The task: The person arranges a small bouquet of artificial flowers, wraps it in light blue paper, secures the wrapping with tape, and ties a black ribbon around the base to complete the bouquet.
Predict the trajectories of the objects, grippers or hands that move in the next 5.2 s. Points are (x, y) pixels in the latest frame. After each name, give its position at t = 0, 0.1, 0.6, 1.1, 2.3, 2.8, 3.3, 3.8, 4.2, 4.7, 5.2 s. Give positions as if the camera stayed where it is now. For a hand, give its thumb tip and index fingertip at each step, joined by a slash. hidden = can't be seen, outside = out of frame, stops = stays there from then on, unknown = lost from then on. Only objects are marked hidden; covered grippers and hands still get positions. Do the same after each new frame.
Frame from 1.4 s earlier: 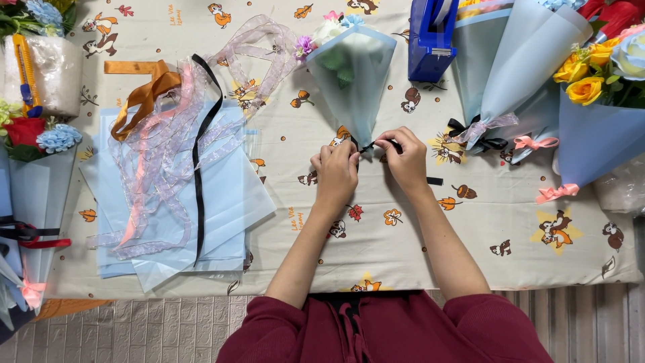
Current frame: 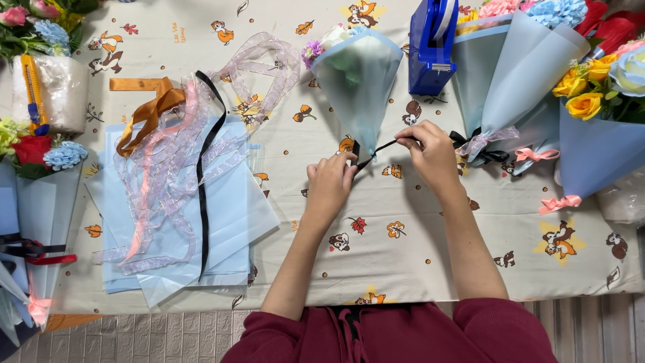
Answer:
black ribbon: (374, 153) (375, 166) (377, 165) (362, 172) (367, 162) (363, 165) (356, 174) (352, 176) (356, 173) (356, 180) (354, 178)
small white-flower bouquet in light blue wrap: (358, 83) (358, 83) (359, 88) (352, 99) (350, 94) (352, 98) stops
left hand: (356, 169)/(354, 160) (350, 171)/(350, 165) (382, 179)/(368, 170) (347, 198)/(346, 197) (343, 167)/(344, 167) (359, 172)/(358, 170) (344, 167)/(346, 163) (344, 165)/(344, 163) (347, 168)/(348, 166) (336, 168)/(340, 161) (346, 170)/(352, 165)
right hand: (396, 137)/(397, 138) (398, 142)/(397, 140) (384, 154)/(383, 150) (371, 167)/(362, 174) (381, 163)/(383, 158) (366, 153)/(367, 158) (350, 176)/(350, 173) (353, 171)/(359, 170) (356, 169)/(356, 166) (355, 168)/(354, 170) (354, 173)/(355, 175)

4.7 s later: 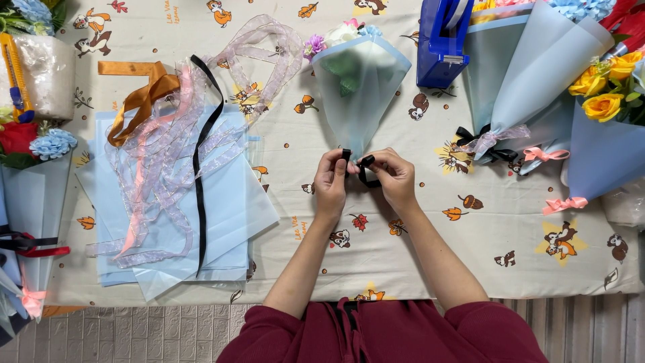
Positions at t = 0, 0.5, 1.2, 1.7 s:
left hand: (342, 159)/(346, 152) (353, 162)/(360, 157) (371, 171)/(366, 158) (357, 158)/(361, 176)
right hand: (362, 160)/(361, 163) (360, 165)/(361, 167) (370, 161)/(389, 161) (368, 161)/(367, 152)

